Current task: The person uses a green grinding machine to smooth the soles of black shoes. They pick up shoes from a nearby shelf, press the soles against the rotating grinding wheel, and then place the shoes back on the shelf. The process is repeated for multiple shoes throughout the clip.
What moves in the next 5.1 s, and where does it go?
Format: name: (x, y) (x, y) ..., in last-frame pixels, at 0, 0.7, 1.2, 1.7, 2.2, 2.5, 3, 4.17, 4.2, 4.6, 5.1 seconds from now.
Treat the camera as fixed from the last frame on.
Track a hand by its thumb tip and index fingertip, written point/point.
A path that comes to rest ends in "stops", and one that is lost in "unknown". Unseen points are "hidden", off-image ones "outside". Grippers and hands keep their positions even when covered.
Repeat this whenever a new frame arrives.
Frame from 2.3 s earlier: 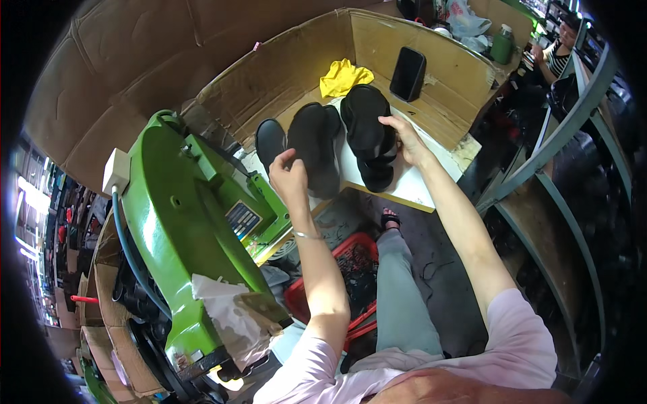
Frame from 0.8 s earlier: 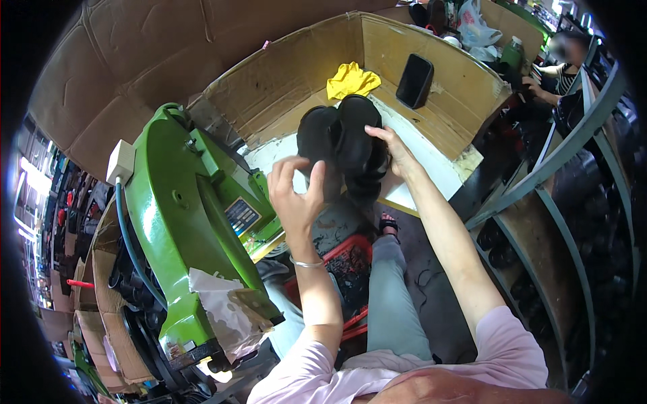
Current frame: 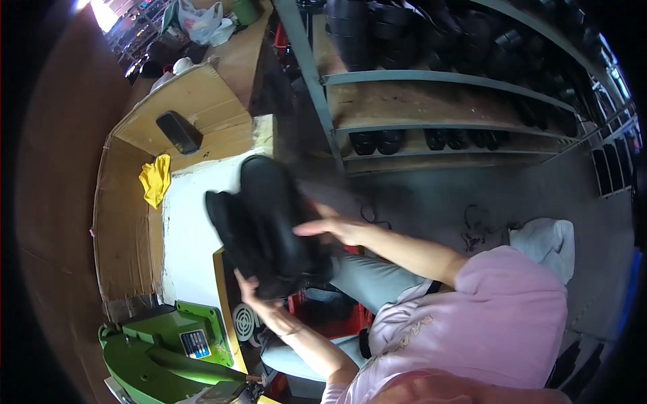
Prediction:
stack of black shoe soles: (268, 230) (366, 118) (364, 119) (368, 112) (358, 93) hidden hidden hidden hidden hidden hidden
black shoe sole: hidden hidden hidden hidden hidden hidden outside (306, 370) (306, 372) (278, 379) (275, 399)
left hand: (250, 279)/(242, 254) (336, 100)/(340, 97) (332, 98)/(334, 99) (346, 99)/(331, 94) (348, 329)/(344, 324) (329, 393)/(323, 392) outside (302, 355)/(291, 357) (304, 357)/(293, 360) (304, 362)/(285, 361) (306, 393)/(286, 395)
right hand: (297, 233)/(302, 196) (392, 87)/(379, 92) (373, 136)/(393, 98) (369, 128)/(398, 95) (389, 165)/(400, 141) (353, 254)/(349, 234) (362, 345)/(346, 345) (365, 340)/(346, 337) (367, 338)/(348, 335) (310, 274)/(295, 255) (276, 311)/(258, 290)

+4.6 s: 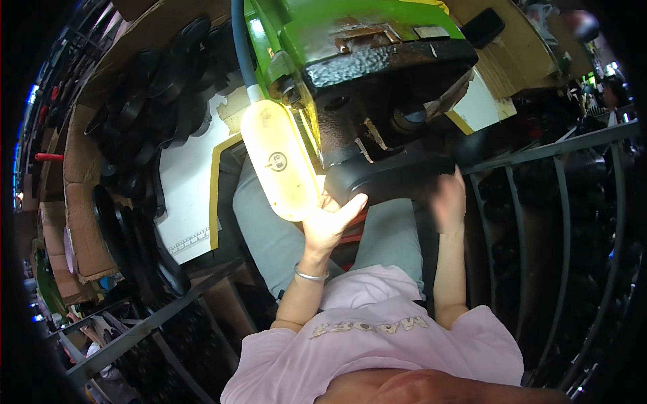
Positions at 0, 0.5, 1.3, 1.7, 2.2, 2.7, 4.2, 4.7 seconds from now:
black shoe sole: (392, 178) (350, 183) (343, 188) (318, 203) (352, 181) (329, 200) (375, 175) (352, 179)
left hand: (362, 200)/(346, 176) (315, 219)/(294, 193) (287, 219)/(275, 197) (279, 235)/(267, 219) (348, 187)/(326, 181) (304, 215)/(297, 214) (334, 193)/(317, 177) (298, 209)/(285, 195)
right hand: (443, 176)/(445, 157) (419, 151)/(425, 127) (407, 164)/(417, 142) (359, 183)/(369, 157) (403, 153)/(412, 141) (349, 186)/(361, 170) (437, 132)/(440, 109) (412, 150)/(417, 117)

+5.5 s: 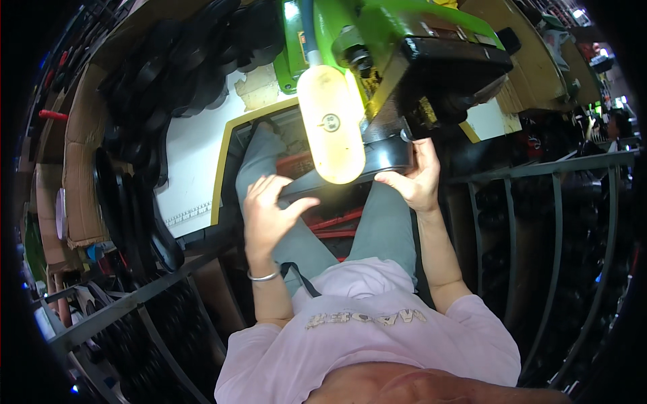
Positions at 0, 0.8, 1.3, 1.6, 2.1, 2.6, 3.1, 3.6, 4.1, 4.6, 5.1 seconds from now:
black shoe sole: (354, 167) (366, 162) (382, 166) (362, 170) (354, 164) (354, 167) (345, 182) (428, 173) (422, 99) (424, 77) (425, 55)
black shoe sole: (108, 196) (108, 196) (108, 196) (108, 196) (108, 196) (108, 196) (108, 196) hidden hidden hidden (136, 228)
left hand: (314, 197)/(291, 188) (335, 182)/(301, 167) (357, 165)/(329, 160) (323, 177)/(299, 162) (365, 176)/(338, 154) (369, 179)/(342, 161) (340, 189)/(322, 180) (323, 218)/(299, 197) (214, 229)/(202, 228) (150, 246)/(123, 240) (138, 259)/(119, 249)
right hand: (376, 176)/(398, 141) (401, 171)/(422, 134) (426, 142)/(435, 109) (397, 166)/(413, 131) (380, 174)/(398, 145) (382, 177)/(399, 148) (346, 186)/(380, 148) (421, 195)/(444, 165) (425, 85)/(423, 64) (403, 150)/(408, 129) (378, 181)/(388, 159)

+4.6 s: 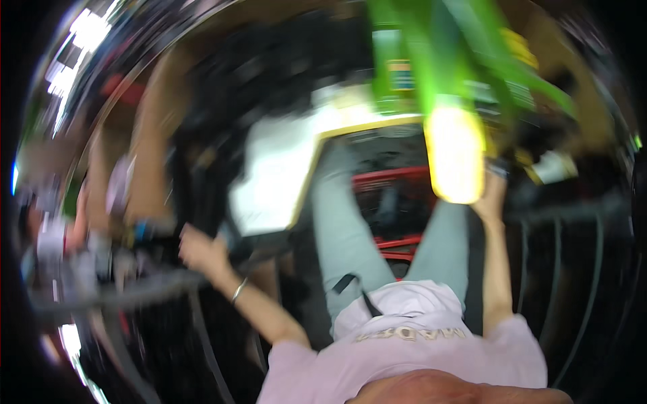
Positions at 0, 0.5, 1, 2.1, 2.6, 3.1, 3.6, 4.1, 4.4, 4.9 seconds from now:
black shoe sole: (496, 116) (498, 94) (498, 94) hidden hidden hidden hidden hidden hidden hidden
black shoe sole: hidden (219, 221) (328, 195) (422, 205) (453, 223) (481, 207) (480, 196) (461, 200) (449, 203) (439, 203)
left hand: (215, 237)/(187, 225) (208, 248)/(189, 235) (298, 229)/(286, 213) (410, 221)/(404, 182) (458, 208)/(455, 189) (441, 220)/(433, 200) (441, 225)/(432, 197) (430, 220)/(417, 191) (398, 223)/(386, 196) (386, 221)/(372, 189)
right hand: (474, 186)/(481, 165) (448, 212)/(460, 192) (520, 108)/(520, 107) (461, 226)/(464, 214) (437, 260)/(436, 245) (525, 201)/(529, 184) (525, 177)/(532, 160) (515, 162)/(517, 143) (500, 181)/(508, 159) (490, 184)/(496, 163)

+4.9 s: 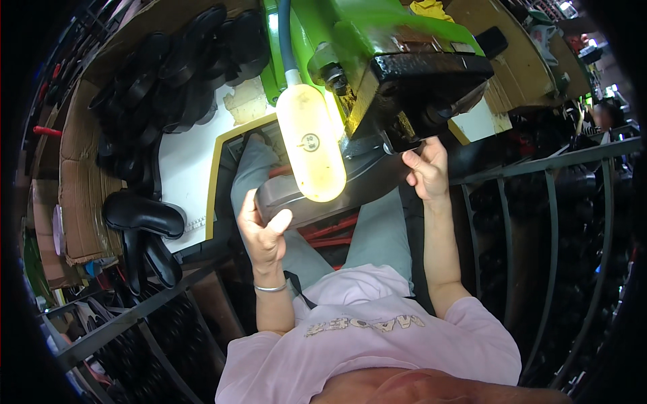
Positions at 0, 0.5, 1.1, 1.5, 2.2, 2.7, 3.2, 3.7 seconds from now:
black shoe sole: (344, 184) (319, 197) (345, 183) (334, 192) (334, 192) (328, 197) (334, 194) (336, 199)
left hand: (287, 214)/(270, 182) (275, 230)/(259, 212) (337, 190)/(314, 181) (314, 201)/(299, 188) (344, 195)/(326, 183) (329, 183)/(320, 172) (339, 191)/(328, 174) (322, 203)/(317, 192)
right hand: (404, 152)/(410, 130) (368, 175)/(378, 156) (383, 157)/(392, 146) (362, 174)/(370, 159) (372, 178)/(382, 164) (368, 174)/(374, 163) (371, 178)/(377, 162) (348, 182)/(353, 168)

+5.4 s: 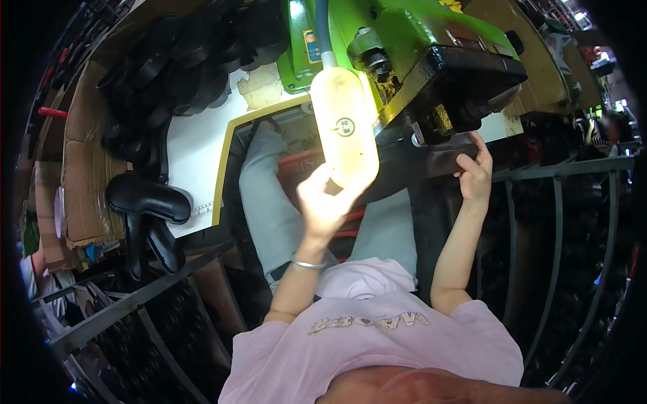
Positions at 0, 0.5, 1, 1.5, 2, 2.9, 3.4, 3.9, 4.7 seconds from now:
black shoe sole: (404, 167) (399, 169) (385, 165) (389, 156) (349, 182) (376, 178) (438, 59) hidden hidden
black shoe sole: (149, 198) (149, 198) (149, 198) (149, 198) (149, 198) (149, 198) (149, 198) (151, 201) (349, 210)
left hand: (365, 179)/(353, 168) (360, 176)/(349, 163) (322, 192)/(317, 175) (379, 170)/(353, 167) (316, 183)/(297, 178) (374, 191)/(361, 175) (210, 204)/(186, 204) (183, 211)/(155, 217) (349, 221)/(336, 205)
right hand: (459, 155)/(464, 129) (458, 139)/(458, 116) (431, 154)/(439, 118) (433, 154)/(446, 118) (380, 177)/(401, 142) (384, 184)/(411, 153) (440, 89)/(459, 70) (400, 116)/(402, 100) (359, 245)/(356, 231)

